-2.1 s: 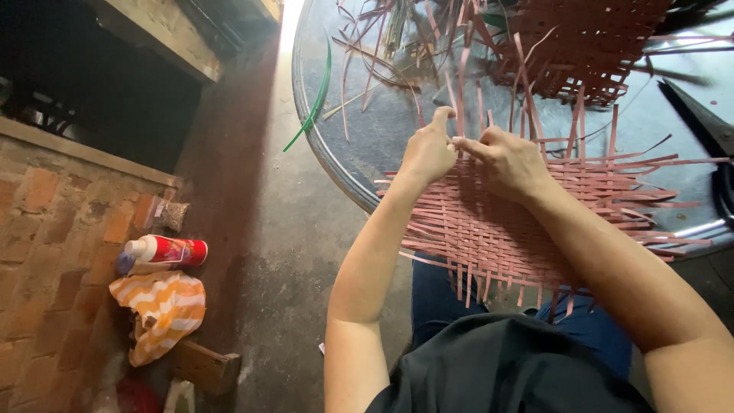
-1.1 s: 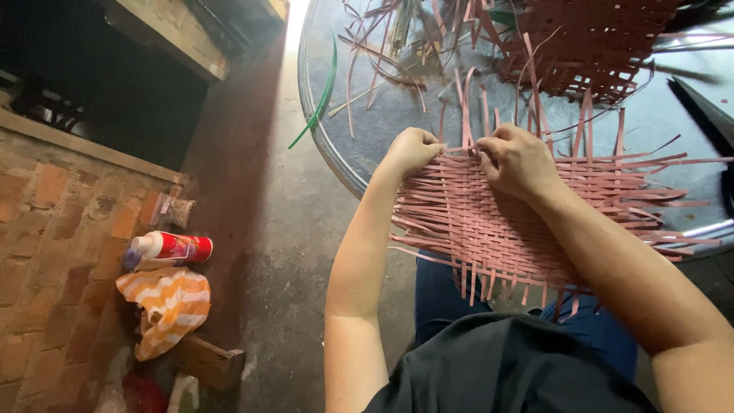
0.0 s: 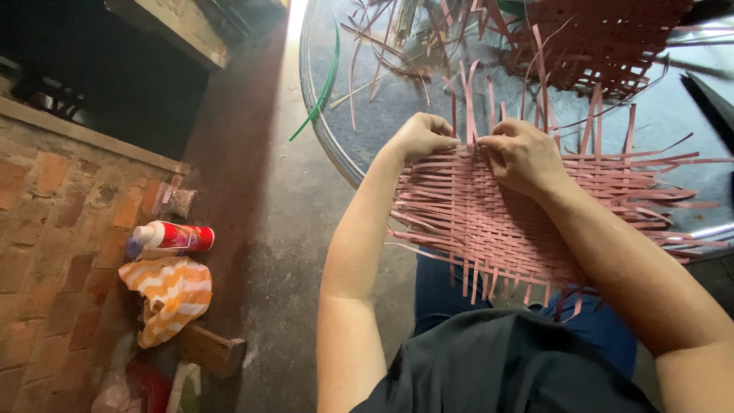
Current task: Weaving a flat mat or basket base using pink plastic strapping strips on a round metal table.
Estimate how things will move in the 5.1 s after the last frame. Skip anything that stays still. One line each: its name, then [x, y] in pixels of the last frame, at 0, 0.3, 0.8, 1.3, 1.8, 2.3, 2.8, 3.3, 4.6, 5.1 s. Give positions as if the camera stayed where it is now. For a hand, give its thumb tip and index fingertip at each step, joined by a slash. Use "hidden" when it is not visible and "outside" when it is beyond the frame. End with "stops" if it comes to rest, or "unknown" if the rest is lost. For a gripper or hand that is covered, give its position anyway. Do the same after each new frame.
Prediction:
left hand: [458, 147]/[456, 139] [450, 132]/[454, 124] [489, 168]/[479, 142] [489, 169]/[479, 144] [487, 169]/[480, 143] [478, 177]/[497, 147] [524, 156]/[538, 138] [529, 158]/[535, 151] [465, 169]/[458, 150] [465, 170]/[459, 151]
right hand: [485, 151]/[481, 146] [483, 152]/[479, 148] [610, 93]/[598, 85] [611, 123]/[615, 113] [623, 135]/[620, 141] [636, 139]/[603, 139] [598, 148]/[599, 142] [577, 152]/[574, 150] [497, 175]/[493, 148] [490, 173]/[497, 152]

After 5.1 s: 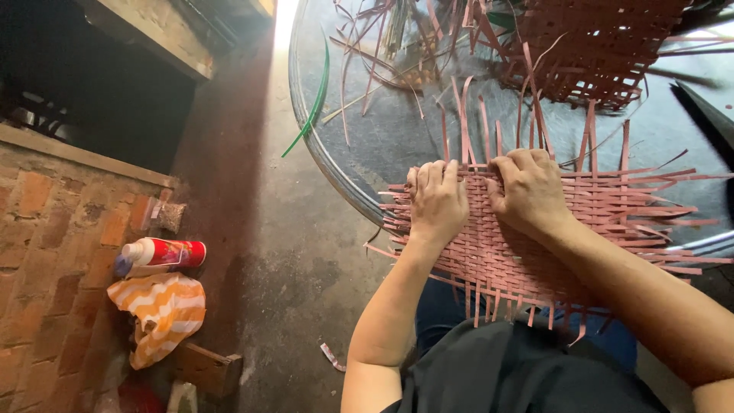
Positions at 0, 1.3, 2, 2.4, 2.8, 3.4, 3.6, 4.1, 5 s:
pink woven strapping mat: [530, 235] [529, 236] [530, 240] [521, 221] stops
left hand: [464, 183]/[456, 163] [475, 197]/[479, 161] [501, 201]/[505, 173] [508, 184]/[512, 155] [508, 180]/[512, 155] [507, 183]/[509, 160] [509, 183]/[508, 160] [526, 178]/[536, 158] [541, 183]/[546, 154]
right hand: [488, 184]/[494, 162] [492, 184]/[497, 172] [535, 191]/[546, 163] [522, 175]/[532, 148] [524, 176]/[534, 153] [525, 175]/[535, 158] [524, 175]/[536, 158] [558, 162]/[550, 142] [642, 110]/[620, 108]

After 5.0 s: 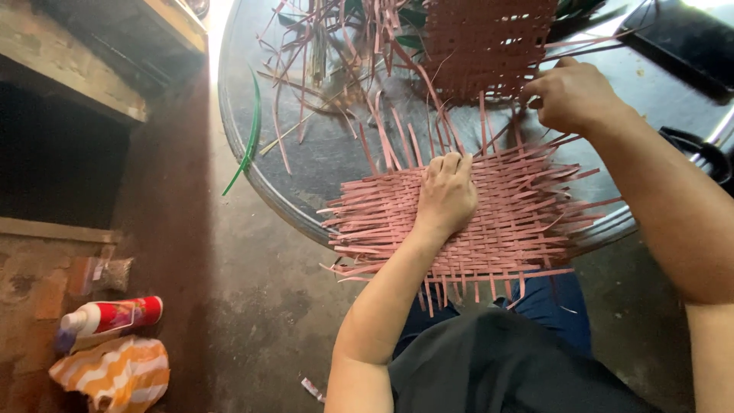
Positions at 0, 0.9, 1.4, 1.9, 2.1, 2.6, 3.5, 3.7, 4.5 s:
left hand: [470, 183]/[469, 156] [471, 181]/[471, 155] [469, 184]/[472, 158] [467, 182]/[471, 160] [467, 181]/[470, 159] [473, 181]/[472, 173] [475, 206]/[436, 163] [472, 207]/[434, 165] [480, 212]/[440, 169]
right hand: [539, 107]/[523, 107] [545, 140]/[546, 148] [544, 144]/[543, 148] [491, 176]/[488, 157] [485, 172]/[486, 154] [492, 177]/[495, 162] [477, 190]/[479, 164] [420, 196]/[408, 188] [391, 166]/[378, 171]

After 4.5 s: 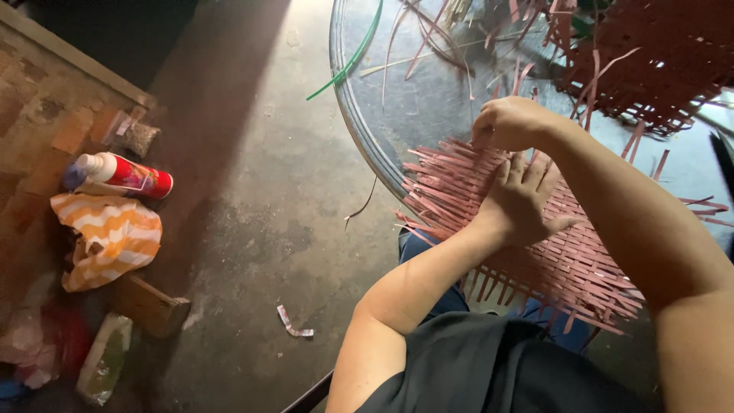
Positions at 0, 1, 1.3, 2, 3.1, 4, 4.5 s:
left hand: [573, 223]/[554, 164] [572, 225]/[555, 172] [571, 224]/[555, 172] [565, 226]/[535, 197] [559, 201]/[555, 202] [486, 225]/[464, 213] [490, 220]/[463, 204]
right hand: [496, 141]/[478, 141] [474, 149]/[467, 153] [470, 146]/[463, 150] [460, 139]/[454, 140] [491, 155]/[478, 147] [493, 167]/[485, 146] [485, 165]/[490, 151]

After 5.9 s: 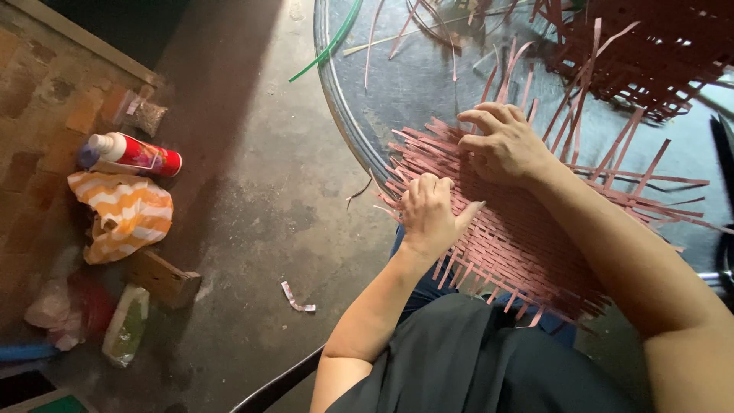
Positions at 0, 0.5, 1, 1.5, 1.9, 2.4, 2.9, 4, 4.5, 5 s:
left hand: [476, 210]/[451, 189] [479, 209]/[456, 191] [477, 206]/[466, 187] [539, 198]/[546, 167] [535, 200]/[543, 164] [533, 197]/[548, 162] [539, 191]/[558, 168] [582, 201]/[586, 176] [581, 201]/[581, 182] [609, 212]/[637, 194]
right hand: [473, 158]/[468, 147] [475, 154]/[473, 147] [518, 239]/[557, 183] [548, 223]/[574, 182] [545, 208]/[585, 169] [549, 202]/[579, 164] [550, 201]/[578, 170] [581, 222]/[634, 184] [582, 221]/[625, 192] [654, 242]/[689, 203]

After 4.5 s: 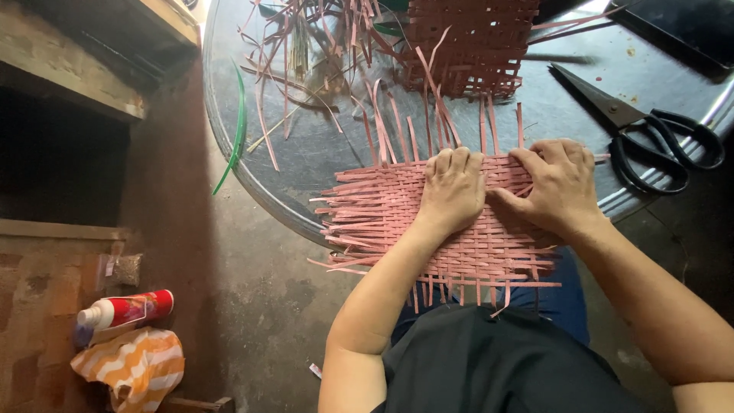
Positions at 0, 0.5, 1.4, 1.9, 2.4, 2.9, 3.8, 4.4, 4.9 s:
left hand: [486, 178]/[479, 163] [511, 176]/[525, 151] [527, 174]/[526, 153] [522, 170]/[519, 156] [525, 173]/[512, 158] [525, 169]/[511, 154] [523, 173]/[512, 153] [522, 174]/[510, 157] [518, 176]/[509, 159]
right hand: [497, 193]/[515, 154] [549, 187]/[558, 142] [519, 245]/[533, 215] [515, 246]/[524, 217] [531, 242]/[538, 205] [527, 262]/[534, 226] [518, 264]/[519, 224] [541, 227]/[535, 202] [524, 208]/[525, 179]

